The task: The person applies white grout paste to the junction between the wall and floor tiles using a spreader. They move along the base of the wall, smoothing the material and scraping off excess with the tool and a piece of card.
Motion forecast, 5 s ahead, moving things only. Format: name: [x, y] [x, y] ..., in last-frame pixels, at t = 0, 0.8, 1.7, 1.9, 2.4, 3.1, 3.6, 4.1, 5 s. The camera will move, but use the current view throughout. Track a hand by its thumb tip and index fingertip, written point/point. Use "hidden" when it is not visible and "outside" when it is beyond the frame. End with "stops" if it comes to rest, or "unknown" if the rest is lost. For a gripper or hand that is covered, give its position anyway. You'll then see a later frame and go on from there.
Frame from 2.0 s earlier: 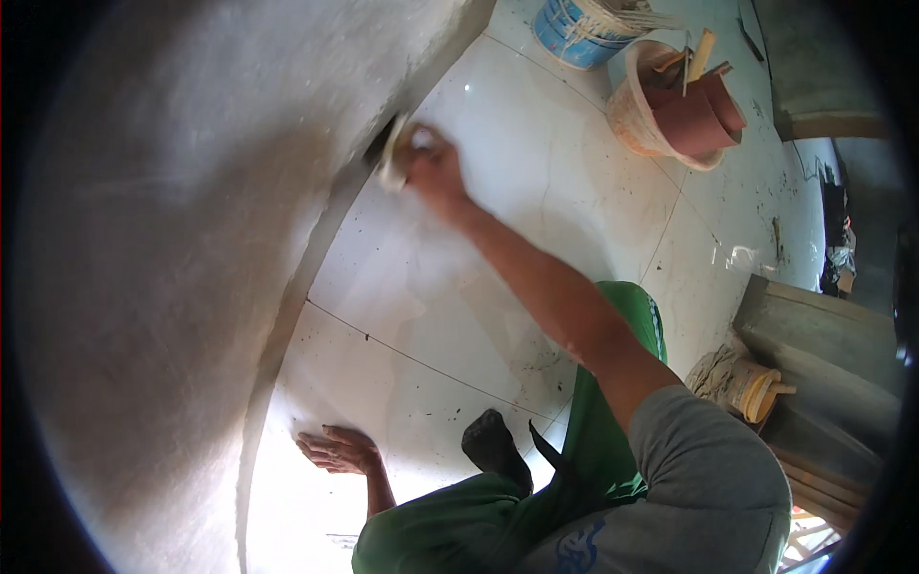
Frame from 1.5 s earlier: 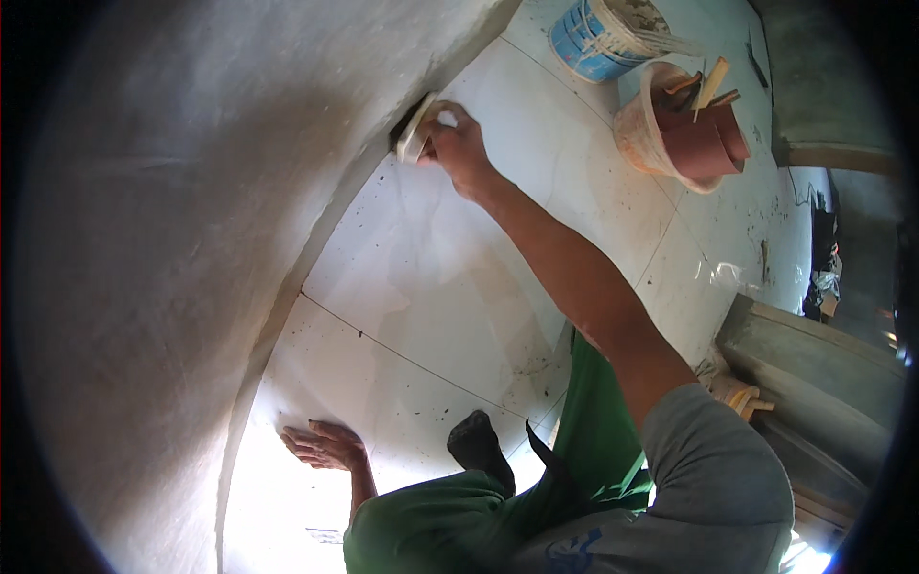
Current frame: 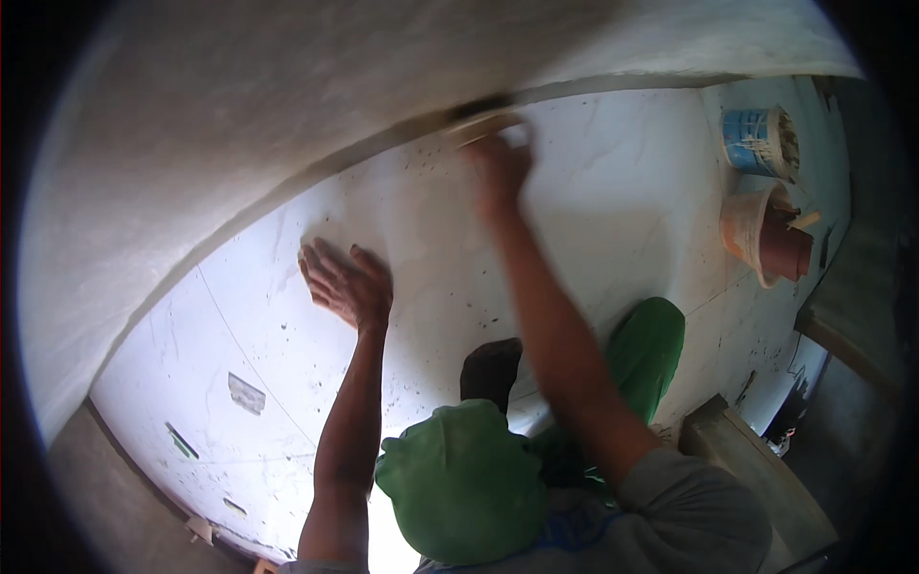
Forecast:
rectangular sponge-faced grout spreader: [482, 123] [448, 194] [493, 254] [517, 266] [583, 255] [603, 258] [601, 258] [598, 258] hidden
left hand: [355, 250]/[316, 241] [353, 252]/[319, 239] [352, 249]/[320, 239] [353, 247]/[329, 237] [514, 162]/[453, 140] [522, 135]/[456, 122] [509, 134]/[461, 120] [479, 136]/[474, 140] [451, 121]/[454, 133]
right hand: [481, 129]/[499, 118] [460, 197]/[471, 171] [502, 252]/[507, 234] [528, 261]/[527, 236] [603, 254]/[591, 230] [629, 257]/[610, 230] [626, 255]/[608, 231] [621, 254]/[606, 231] unknown

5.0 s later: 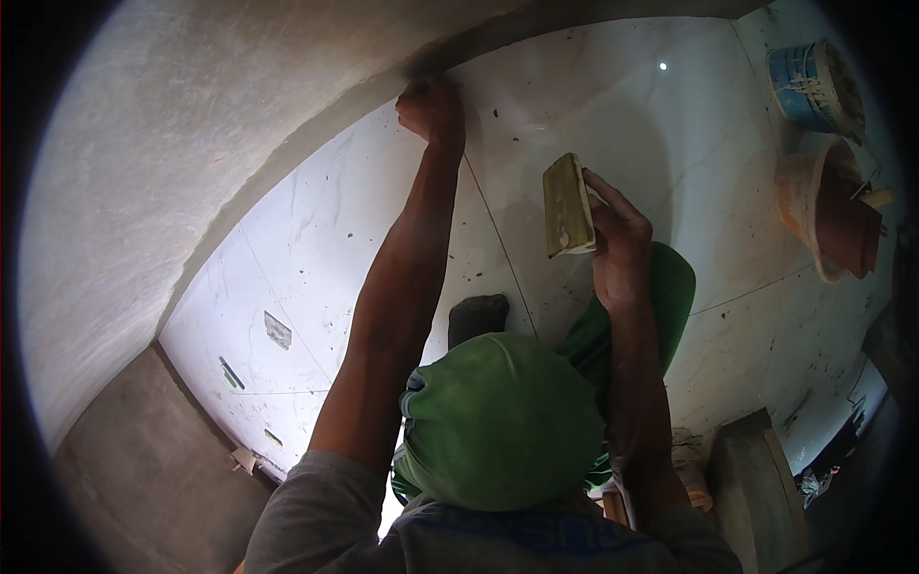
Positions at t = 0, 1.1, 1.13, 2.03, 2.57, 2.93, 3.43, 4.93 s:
rectangular sponge-faced grout spreader: hidden [447, 67] [431, 80] [458, 56] [476, 60] [489, 47] [562, 71] [494, 73]
left hand: [434, 77]/[443, 88] [346, 207]/[319, 204] [346, 208]/[319, 205] unknown

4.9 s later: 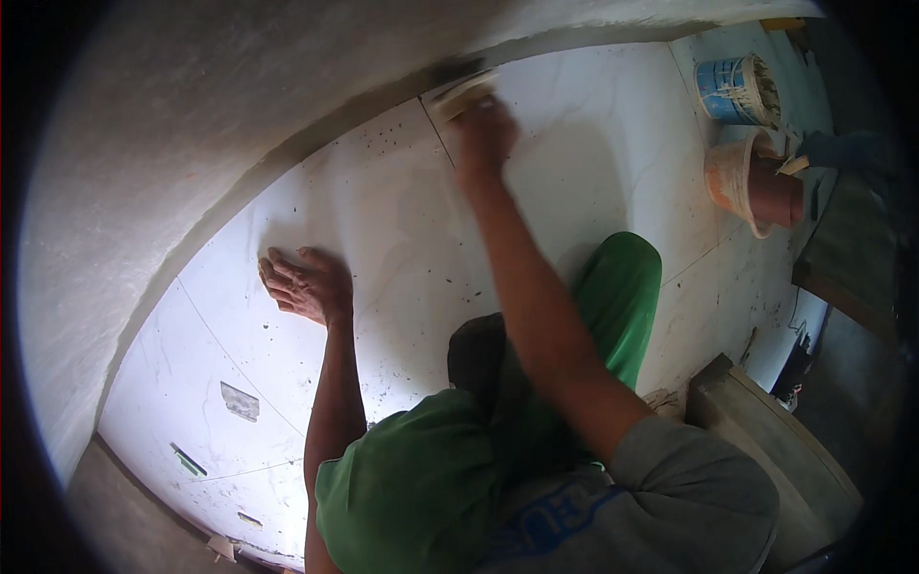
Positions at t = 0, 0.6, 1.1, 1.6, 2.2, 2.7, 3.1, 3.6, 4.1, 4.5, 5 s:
rectangular sponge-faced grout spreader: [462, 93] [462, 79] [407, 89] [524, 50] [558, 48] [582, 39] [554, 45] [461, 62] [525, 54] [452, 63] [543, 48]
right hand: [465, 100]/[463, 98] [459, 94]/[461, 88] [428, 89]/[447, 81] [521, 47]/[532, 56] [547, 42]/[567, 53] [582, 34]/[597, 46] [538, 45]/[560, 52] [485, 63]/[497, 67] [507, 59]/[517, 59] [481, 60]/[483, 66] [524, 50]/[515, 68]

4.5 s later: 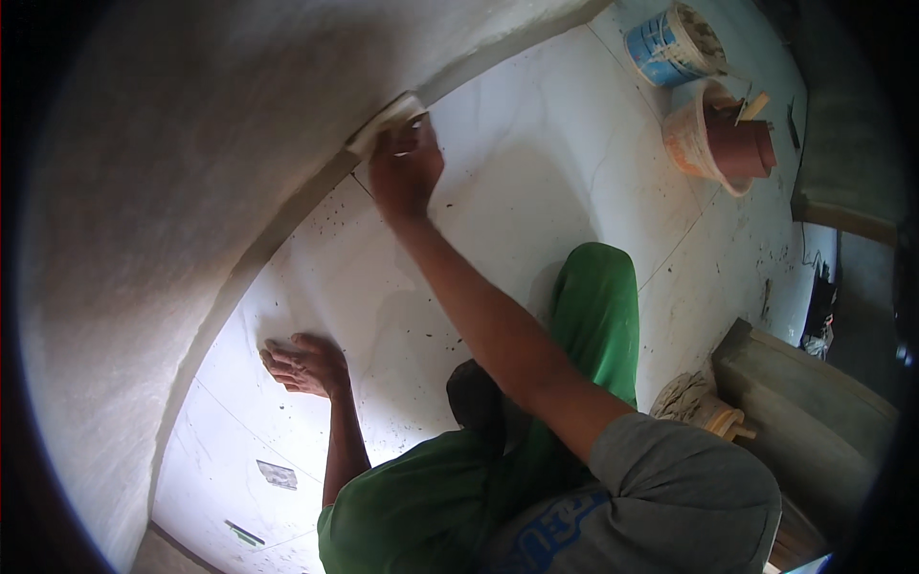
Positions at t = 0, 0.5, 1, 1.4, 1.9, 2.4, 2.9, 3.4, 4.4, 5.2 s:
rectangular sponge-faced grout spreader: [385, 123] [469, 79] [454, 73] [511, 39] [449, 99] [389, 121] [346, 174] [457, 90] [307, 226] [400, 309]
left hand: [296, 335]/[267, 343] [300, 329]/[270, 336] [297, 331]/[267, 340] [297, 331]/[268, 337] [302, 325]/[273, 332] [297, 331]/[269, 338] [300, 330]/[270, 337] [298, 333]/[268, 341] [298, 328]/[268, 331] [378, 316]/[396, 281]
right hand: [410, 113]/[416, 116] [451, 88]/[448, 107] [473, 71]/[468, 81] [513, 36]/[502, 60] [444, 94]/[455, 96] [396, 122]/[418, 109] [356, 162]/[383, 149] [439, 98]/[445, 93] [327, 220]/[332, 204] [431, 301]/[406, 304]

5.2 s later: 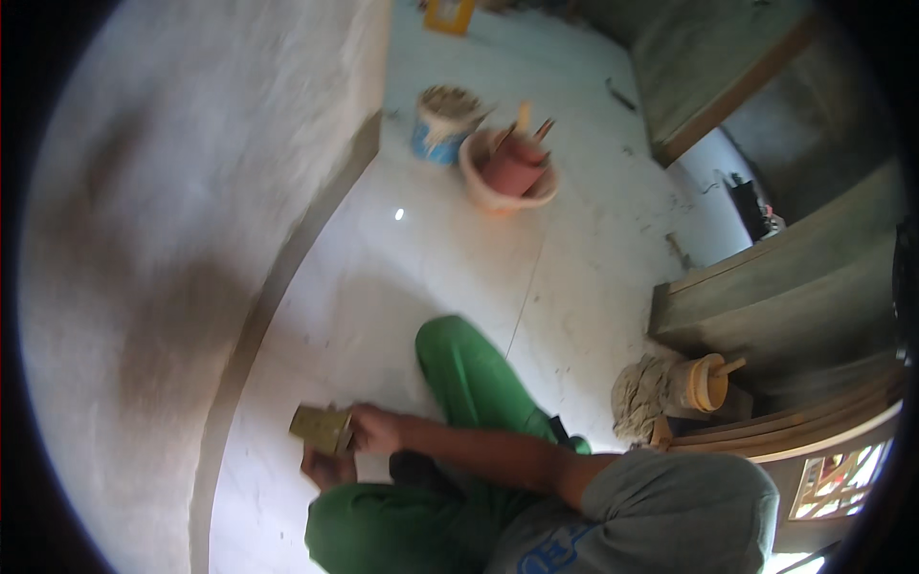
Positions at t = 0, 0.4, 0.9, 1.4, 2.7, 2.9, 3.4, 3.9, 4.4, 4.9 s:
rectangular sponge-faced grout spreader: [322, 429] [309, 427] [341, 360] [338, 406] [257, 398] [217, 448] [229, 420] [254, 354] [245, 360] [218, 416]
left hand: [306, 437]/[312, 411] [288, 433]/[296, 416] [321, 360]/[335, 349] [317, 408]/[330, 394] [247, 410]/[250, 407] [210, 452]/[213, 442] [227, 416]/[232, 407] [241, 376]/[255, 365] [233, 388]/[246, 379] [214, 429]/[223, 426]
right hand: [339, 416]/[325, 424] [468, 276]/[473, 268] [508, 314]/[520, 289] [507, 315]/[519, 288] [489, 285]/[501, 263] [490, 285]/[504, 265] [486, 289]/[499, 268] [490, 286]/[504, 265] stops

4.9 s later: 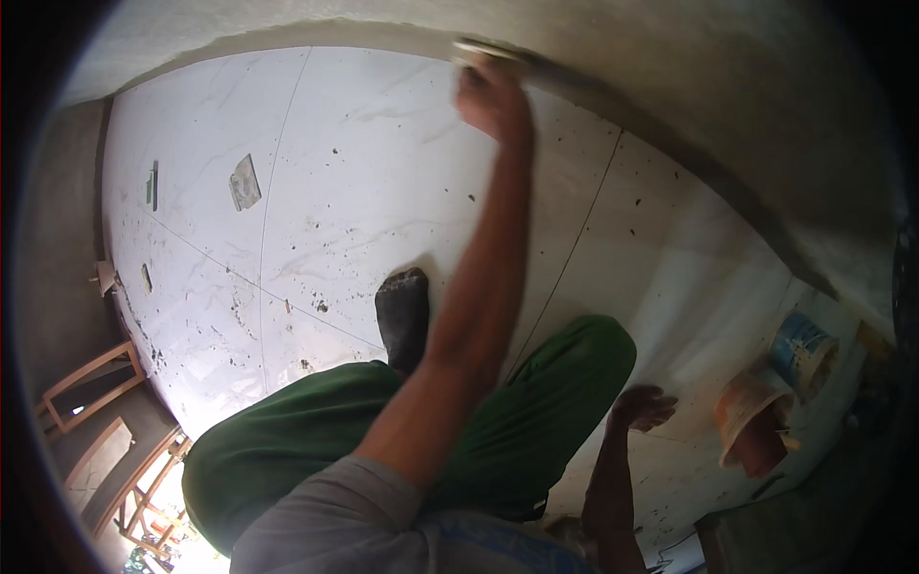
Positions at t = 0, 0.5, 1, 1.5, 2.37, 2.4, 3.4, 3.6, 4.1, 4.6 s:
rectangular sponge-faced grout spreader: [490, 56] [404, 52] [473, 72] [443, 62] [629, 136] [659, 150] [626, 218] [427, 154] [281, 43] [267, 46]
left hand: [470, 52]/[474, 63] [418, 50]/[441, 60] [491, 68]/[512, 86] [439, 58]/[457, 69] [613, 116]/[600, 125] [636, 126]/[620, 132] [610, 225]/[606, 223] [427, 148]/[443, 162] [267, 47]/[284, 44] [267, 42]/[287, 43]
right hand: [662, 387]/[677, 399] [657, 386]/[674, 398] [657, 385]/[674, 399] [657, 386]/[674, 398] [655, 387]/[673, 400] [656, 387]/[674, 401] [660, 381]/[679, 393] [652, 378]/[673, 388] [628, 402]/[629, 386] [630, 377]/[642, 366]

